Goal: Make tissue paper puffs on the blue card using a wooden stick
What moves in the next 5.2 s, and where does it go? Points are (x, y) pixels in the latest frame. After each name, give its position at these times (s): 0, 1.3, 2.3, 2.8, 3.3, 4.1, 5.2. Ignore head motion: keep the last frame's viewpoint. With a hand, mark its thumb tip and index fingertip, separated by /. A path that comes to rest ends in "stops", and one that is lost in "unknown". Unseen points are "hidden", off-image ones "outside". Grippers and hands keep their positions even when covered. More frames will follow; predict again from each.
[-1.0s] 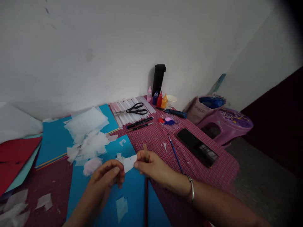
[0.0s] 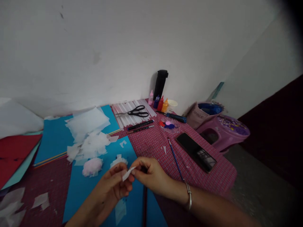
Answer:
wooden craft stick: hidden (142, 156) (142, 155) (141, 155) (142, 155) (141, 159) (137, 160)
small white tissue square: (128, 173) (127, 170) (128, 171) (127, 170) (130, 170) (133, 165) (131, 169)
left hand: (129, 169)/(127, 172) (125, 170)/(122, 171) (127, 172)/(125, 171) (126, 170)/(124, 170) (124, 171)/(125, 169) (129, 174)/(132, 172) (129, 176)/(131, 183)
right hand: (132, 173)/(131, 173) (130, 178)/(134, 175) (132, 174)/(135, 174) (129, 179)/(133, 175) (132, 175)/(135, 173) (132, 173)/(135, 174) (135, 179)/(135, 178)

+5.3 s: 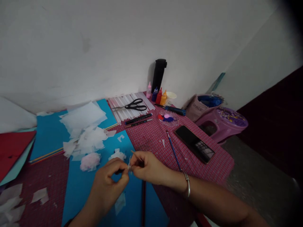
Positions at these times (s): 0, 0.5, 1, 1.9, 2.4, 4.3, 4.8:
wooden craft stick: (134, 154) (140, 147) (137, 150) (129, 161) (127, 161) (133, 147) (134, 147)
small white tissue square: (130, 163) (128, 159) (129, 163) (100, 161) (118, 177) hidden (110, 167)
small white tissue square: hidden hidden hidden (131, 171) (132, 177) stops
left hand: (126, 169)/(127, 176) (116, 163)/(115, 170) (119, 169)/(122, 177) (104, 164)/(94, 166) (120, 181)/(112, 183) unknown
right hand: (132, 170)/(133, 169) (136, 163)/(137, 162) (128, 165)/(134, 162) (130, 173)/(132, 170) (119, 176)/(123, 176) (130, 143)/(130, 150) (131, 142)/(132, 148)

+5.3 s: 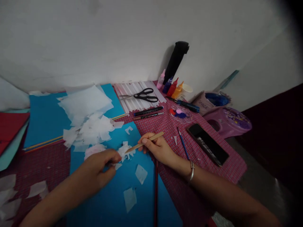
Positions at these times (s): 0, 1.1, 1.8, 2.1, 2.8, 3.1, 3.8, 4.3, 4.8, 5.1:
wooden craft stick: (145, 143) (148, 141) (147, 141) (156, 141) (149, 157) (142, 150) (154, 146) (148, 144) (149, 144) (152, 150)
small white tissue square: (117, 165) (123, 156) (129, 155) (129, 153) (130, 151) hidden hidden hidden hidden hidden
small white tissue square: (141, 174) (141, 174) (141, 174) (141, 174) (141, 174) (141, 174) (131, 177) (122, 179) (126, 154) (127, 155)
left hand: (114, 165)/(118, 165) (121, 159)/(121, 160) (127, 157)/(124, 160) (126, 155)/(123, 158) (125, 151)/(120, 156) (137, 178)/(139, 179) (137, 194)/(144, 197) (123, 176)/(121, 178) (126, 157)/(120, 161) (126, 155)/(121, 159)
right hand: (142, 139)/(140, 144) (145, 137)/(144, 143) (144, 137)/(142, 142) (153, 136)/(149, 143) (142, 155)/(140, 162) (144, 148)/(142, 154) (151, 142)/(149, 149) (144, 142)/(142, 147) (146, 140)/(144, 145) (149, 147)/(147, 154)

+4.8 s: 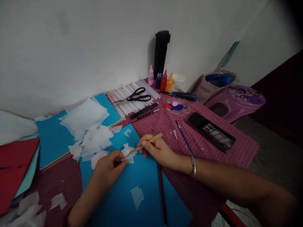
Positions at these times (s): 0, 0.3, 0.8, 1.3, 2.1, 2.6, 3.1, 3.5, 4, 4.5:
wooden craft stick: (145, 144) (147, 150) (145, 153) (139, 153) (148, 149) (144, 146) (150, 146) (147, 149) (146, 154) (151, 141)
small white tissue square: (137, 196) (137, 196) (137, 196) (137, 196) (141, 197) (126, 172) (130, 157) (129, 155) (127, 155) hidden
left hand: (127, 161)/(123, 165) (127, 159)/(123, 163) (123, 156)/(118, 163) (133, 206)/(136, 198) (133, 194)/(135, 198) (126, 171)/(122, 176) (127, 157)/(123, 162) (127, 155)/(123, 158) (120, 155)/(120, 157) (118, 131)/(119, 133)
right hand: (142, 141)/(141, 146) (143, 148)/(143, 155) (139, 157)/(137, 163) (141, 150)/(141, 158) (142, 148)/(144, 154) (139, 144)/(139, 148) (145, 143)/(145, 149) (142, 147)/(141, 155) (142, 152)/(141, 159) (146, 139)/(145, 145)

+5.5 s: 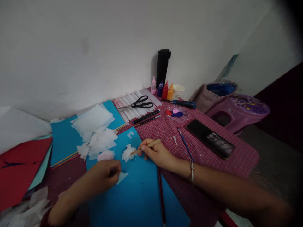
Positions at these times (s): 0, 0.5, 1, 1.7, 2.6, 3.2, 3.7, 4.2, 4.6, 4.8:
wooden craft stick: (145, 148) (146, 146) (147, 153) (145, 176) (150, 147) (150, 148) (149, 148) (150, 147) (149, 151) (148, 152)
small white tissue square: (122, 177) (130, 160) (130, 160) hidden hidden hidden hidden hidden hidden hidden
small white tissue square: hidden hidden hidden hidden hidden hidden hidden (98, 135) (102, 152) (113, 157)
left hand: (115, 174)/(114, 178) (125, 159)/(125, 162) (126, 157)/(126, 160) (122, 157)/(124, 158) (102, 122)/(101, 126) (96, 128)/(93, 133) (108, 123)/(102, 130) (101, 132)/(98, 136) (101, 149)/(97, 152) (114, 152)/(111, 155)
right hand: (141, 147)/(140, 150) (143, 144)/(143, 147) (143, 152)/(141, 158) (141, 179)/(140, 177) (145, 144)/(144, 151) (145, 146)/(144, 151) (144, 145)/(144, 150) (145, 144)/(145, 149) (143, 150)/(145, 154) (142, 151)/(144, 155)

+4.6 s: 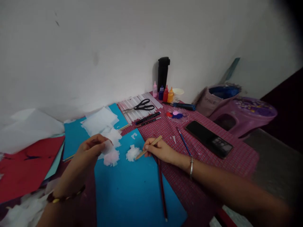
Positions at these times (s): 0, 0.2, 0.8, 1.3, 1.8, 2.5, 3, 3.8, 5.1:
wooden craft stick: (149, 148) (148, 149) (145, 143) (144, 141) (150, 138) (146, 148) (152, 141) (153, 140) (146, 138)
small white tissue square: (107, 147) (117, 151) (124, 166) (129, 167) (133, 152) hidden hidden hidden hidden
left hand: (107, 144)/(104, 146) (118, 147)/(115, 150) (125, 161)/(123, 165) (129, 163)/(127, 167) (130, 150)/(128, 154) (125, 146)/(127, 143) (126, 150)/(128, 145) (110, 119)/(108, 122) (129, 149)/(127, 151)
right hand: (143, 147)/(146, 151) (143, 148)/(145, 151) (141, 142)/(142, 145) (141, 139)/(141, 142) (147, 135)/(147, 139) (142, 149)/(139, 152) (150, 138)/(147, 144) (148, 136)/(148, 141) (143, 136)/(143, 139)

